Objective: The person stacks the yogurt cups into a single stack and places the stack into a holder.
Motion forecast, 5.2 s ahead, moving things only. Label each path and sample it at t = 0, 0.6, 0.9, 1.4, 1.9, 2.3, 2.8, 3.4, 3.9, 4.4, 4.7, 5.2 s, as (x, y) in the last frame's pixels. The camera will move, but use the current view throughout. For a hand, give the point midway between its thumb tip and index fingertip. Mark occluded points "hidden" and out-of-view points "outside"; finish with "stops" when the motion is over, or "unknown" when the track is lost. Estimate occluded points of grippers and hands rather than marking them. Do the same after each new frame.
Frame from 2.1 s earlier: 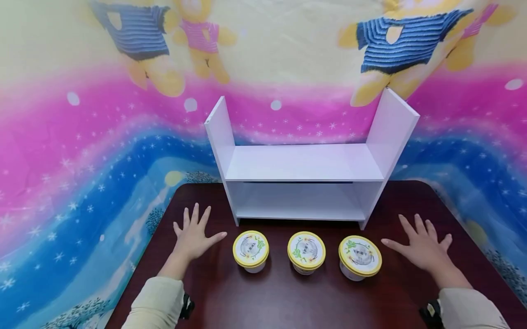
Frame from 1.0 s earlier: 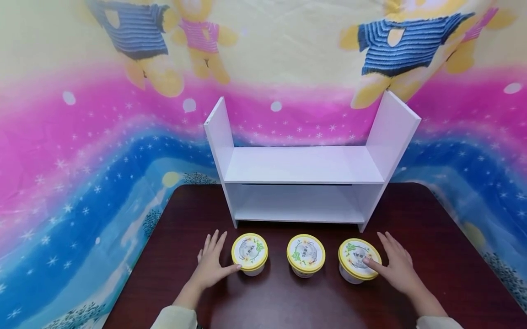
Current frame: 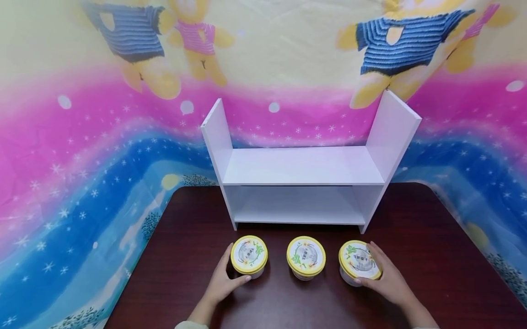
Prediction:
yogurt cup with yellow lid: (360, 263) (359, 264) (359, 262) (360, 262) (363, 260) (360, 253) (350, 244) (319, 242) (296, 239) (276, 236) (266, 238) (255, 240)
right hand: (365, 262) (365, 263) (365, 263) (367, 262) (370, 260) (366, 254) (356, 245) (325, 244) (301, 240) (281, 237) (271, 237) (259, 237)

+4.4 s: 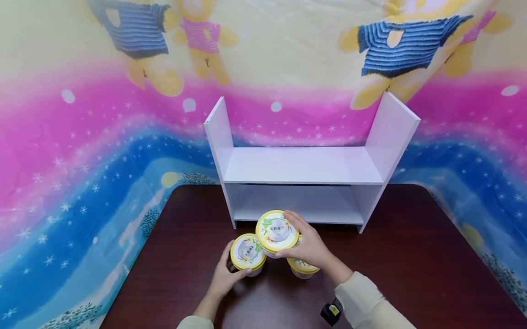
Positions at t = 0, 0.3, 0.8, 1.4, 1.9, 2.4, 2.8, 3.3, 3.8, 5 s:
yogurt cup with yellow lid: (248, 255) (247, 257) (248, 261) (248, 266) stops
yogurt cup with yellow lid: (303, 268) (303, 268) (303, 268) (303, 268) (303, 268) (303, 268) (303, 268) (303, 268) (303, 268) (306, 252)
yogurt cup with yellow lid: (277, 234) (266, 236) (255, 237) (248, 241) stops
right hand: (282, 235) (272, 234) (259, 234) (252, 237) (249, 238) (250, 237) (256, 237) (272, 236) (289, 241) (312, 253)

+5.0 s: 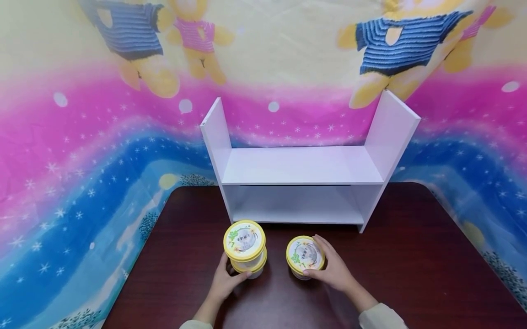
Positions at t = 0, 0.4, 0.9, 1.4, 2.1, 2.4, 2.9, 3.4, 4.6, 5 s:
yogurt cup with yellow lid: (305, 258) (305, 257) (305, 257) (303, 257) (299, 251) (297, 247) (293, 236) (281, 226) (245, 227) (242, 228)
right hand: (311, 255) (312, 257) (313, 258) (311, 258) (308, 250) (306, 246) (303, 236) (291, 225) (255, 223) (250, 224)

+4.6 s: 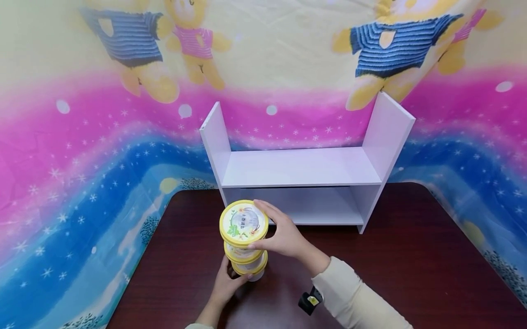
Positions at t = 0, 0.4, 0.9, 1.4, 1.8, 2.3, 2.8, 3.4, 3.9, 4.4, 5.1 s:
right hand: (254, 224) (250, 225) (249, 224) (248, 223) (248, 222) (266, 217) (293, 212) (331, 208) (360, 204) (388, 191) (393, 171)

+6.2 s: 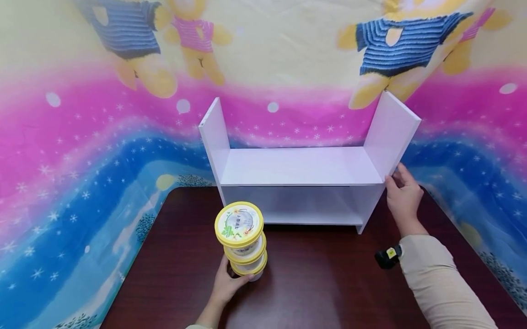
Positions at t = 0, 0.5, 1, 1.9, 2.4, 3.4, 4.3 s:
yogurt cup with yellow lid: (249, 269) (251, 267) (253, 256) (262, 213) (271, 182) (281, 162) (286, 157)
yogurt cup with yellow lid: (240, 229) (240, 224) (240, 209) (251, 151) (257, 107) (276, 87) (290, 88)
yogurt cup with yellow lid: (245, 254) (246, 250) (247, 236) (257, 188) (265, 152) (279, 130) (288, 129)
left hand: (247, 261) (247, 257) (250, 247) (259, 201) (267, 167) (280, 144) (285, 142)

